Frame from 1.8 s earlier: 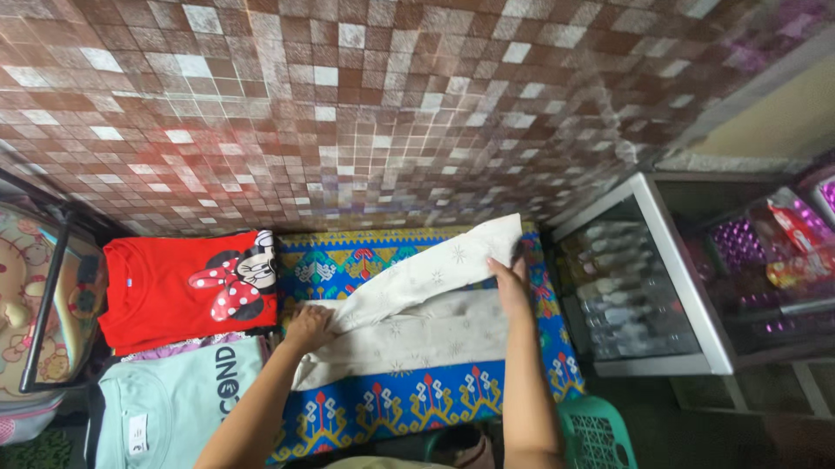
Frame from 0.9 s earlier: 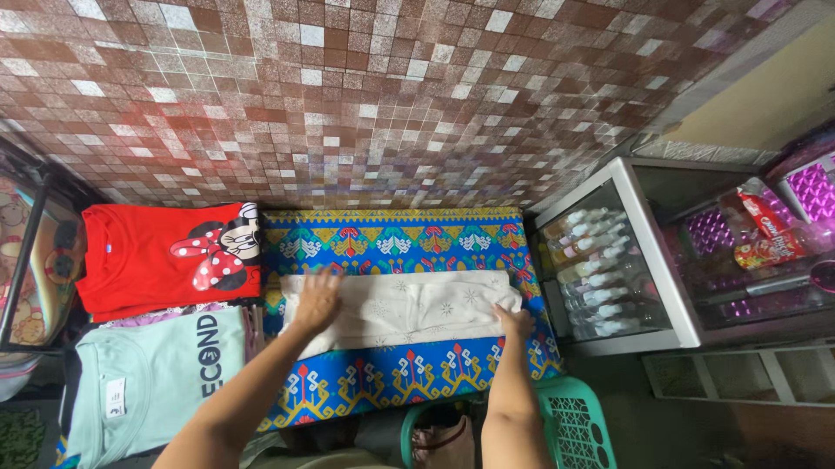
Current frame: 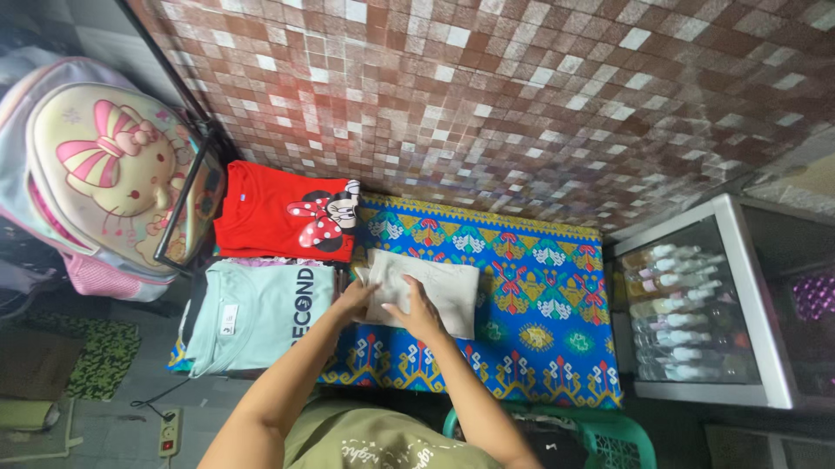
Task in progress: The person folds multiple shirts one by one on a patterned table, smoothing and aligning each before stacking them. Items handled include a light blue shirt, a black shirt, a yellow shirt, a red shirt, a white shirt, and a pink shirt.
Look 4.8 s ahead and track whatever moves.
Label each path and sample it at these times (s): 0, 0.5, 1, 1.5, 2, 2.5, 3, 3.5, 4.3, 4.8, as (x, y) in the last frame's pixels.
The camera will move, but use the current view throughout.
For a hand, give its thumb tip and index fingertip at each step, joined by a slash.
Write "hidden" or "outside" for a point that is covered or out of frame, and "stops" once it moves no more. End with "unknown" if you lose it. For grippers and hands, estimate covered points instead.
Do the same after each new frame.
white garment with snowflake pattern: (424, 293) (407, 294) (244, 253) (236, 311) (239, 325) stops
black T-shirt with white print and pink bow: (548, 440) (548, 440) (548, 440) (548, 440) (548, 440) (548, 440) outside outside (409, 396) (647, 430)
left hand: (379, 279)/(380, 278) (391, 285)/(400, 294) (180, 276)/(225, 243) (192, 328)/(175, 323) (381, 359)/(381, 352) outside (502, 451)/(510, 443) outside/(617, 462) (381, 282)/(386, 264) (493, 318)/(496, 316)
right hand: (395, 303)/(413, 276) (432, 295)/(431, 284) (343, 309)/(316, 308) (310, 333)/(292, 330) (442, 368)/(444, 357) (535, 467)/(550, 468) outside outside (486, 409)/(516, 380) (564, 450)/(596, 449)

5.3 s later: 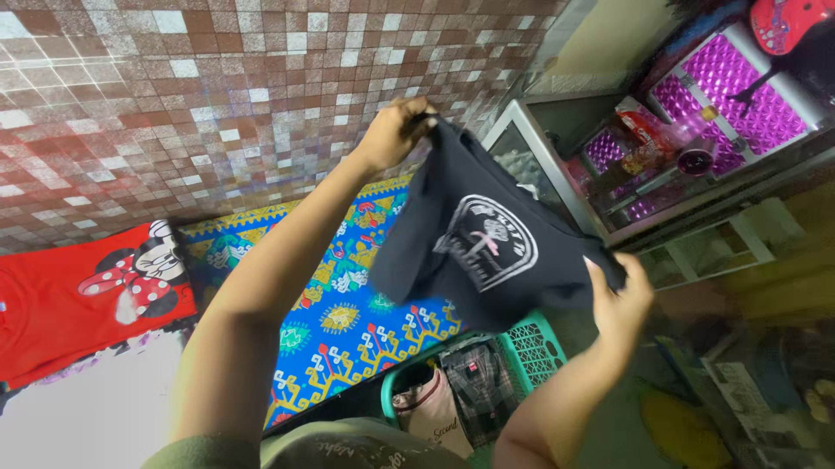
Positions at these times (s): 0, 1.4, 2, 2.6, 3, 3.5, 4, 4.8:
black T-shirt with white print and pink bow: (483, 241) (365, 283) (352, 264) (361, 270) (367, 282) (357, 300) (286, 311) outside
left hand: (429, 123)/(427, 120) (284, 350)/(281, 349) (288, 238)/(285, 212) (275, 237)/(278, 226) (275, 322)/(282, 304) (331, 353)/(326, 320) (318, 376)/(309, 352) (4, 328)/(62, 268)
right hand: (584, 261)/(602, 257) (462, 323)/(461, 324) (408, 237)/(407, 222) (439, 227)/(439, 224) (452, 275)/(462, 268) (442, 269)/(450, 257) (296, 285)/(312, 260) (219, 310)/(185, 329)

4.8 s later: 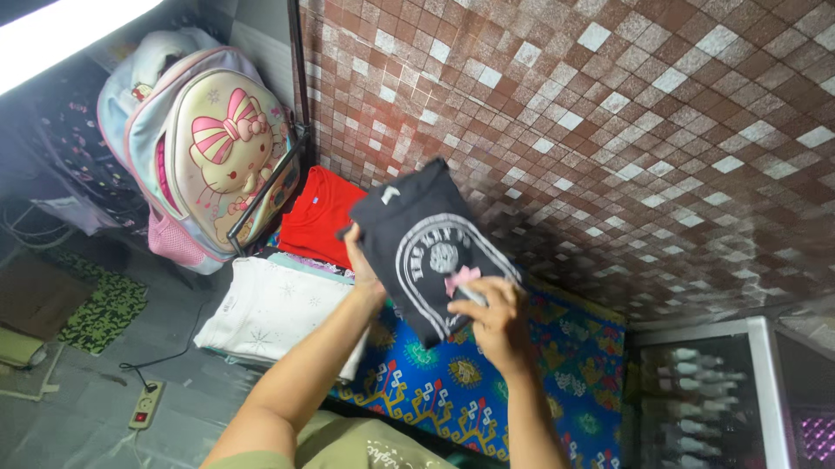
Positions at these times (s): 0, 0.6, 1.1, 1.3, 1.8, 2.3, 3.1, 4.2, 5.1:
black T-shirt with white print and pink bow: (433, 250) (362, 207) (366, 204) (363, 197) (365, 227) stops
pink shirt with floral sleeves: outside outside outside outside outside outside outside (541, 374) (496, 338)
left hand: (357, 223)/(397, 210) (317, 212)/(320, 211) (323, 211)/(321, 213) (331, 218)/(327, 225) (420, 300)/(399, 265) (471, 464)/(492, 438) outside (621, 292)/(630, 289) (417, 389)/(446, 361)
right hand: (477, 310)/(454, 306) (409, 232)/(408, 217) (408, 213)/(407, 210) (405, 213)/(404, 210) (513, 364)/(519, 365) outside outside (683, 456)/(696, 448) (505, 400)/(514, 371)

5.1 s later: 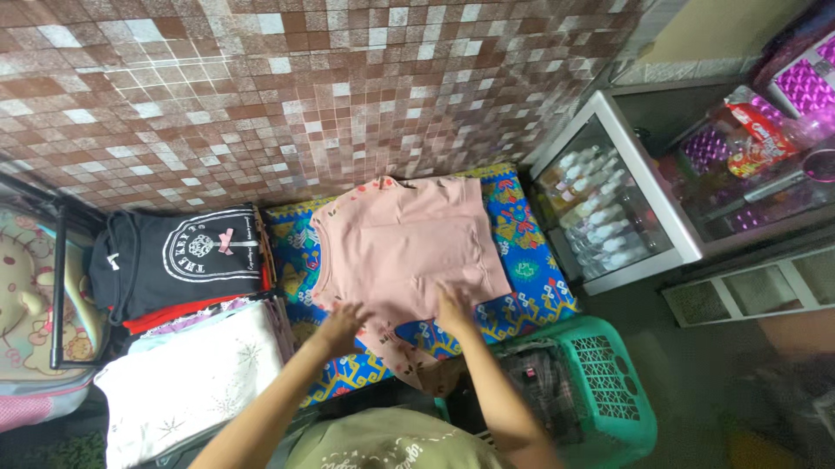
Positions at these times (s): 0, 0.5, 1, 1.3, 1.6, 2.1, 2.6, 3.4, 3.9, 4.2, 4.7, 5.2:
pink shirt with floral sleeves: (411, 254) (399, 268) (411, 275) (413, 277) (407, 286) (400, 263) (403, 254) (392, 261) (394, 260) (397, 257) (402, 248) (397, 229)
left hand: (360, 350)/(371, 308) (372, 371)/(375, 357) (362, 331)/(355, 330) (352, 352)/(357, 345) (374, 387)/(364, 393) (340, 324)/(348, 334) (339, 319)/(327, 291) (347, 318)/(340, 310) (343, 324)/(360, 299) (346, 321)/(361, 300) (338, 232)/(318, 224) (330, 212)/(330, 209)
right hand: (440, 305)/(433, 276) (483, 313)/(479, 304) (490, 326)/(488, 313) (490, 326)/(489, 310) (498, 324)/(497, 308) (492, 270)/(494, 266) (381, 398)/(413, 380) (482, 261)/(475, 229) (488, 240)/(490, 220) (491, 245)/(494, 226) (445, 209)/(440, 189) (465, 190)/(467, 187)

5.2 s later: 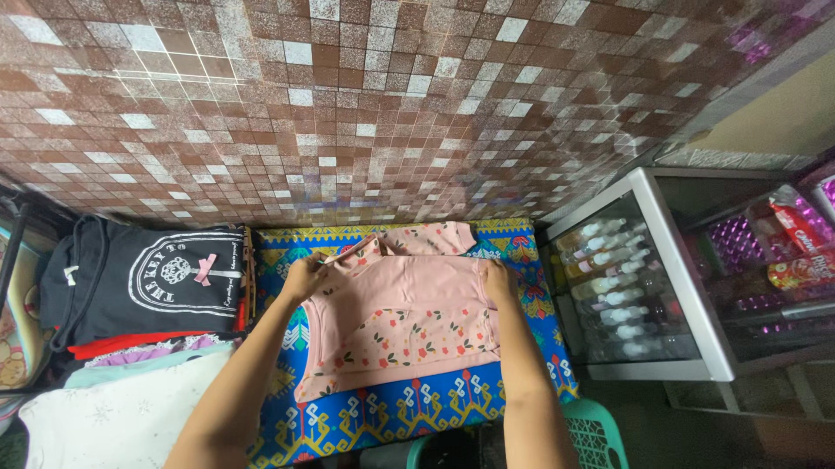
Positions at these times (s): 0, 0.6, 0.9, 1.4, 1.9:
pink shirt with floral sleeves: (402, 313) (406, 337) (403, 334) (397, 331) (397, 361)
left hand: (329, 268)/(329, 264) (317, 314)/(315, 309) (325, 342)/(320, 327) (322, 339)/(316, 325) (307, 354)/(324, 336)
right hand: (482, 268)/(484, 265) (503, 307)/(498, 301) (476, 268)/(478, 252) (411, 270)/(415, 267) (456, 397)/(455, 377)

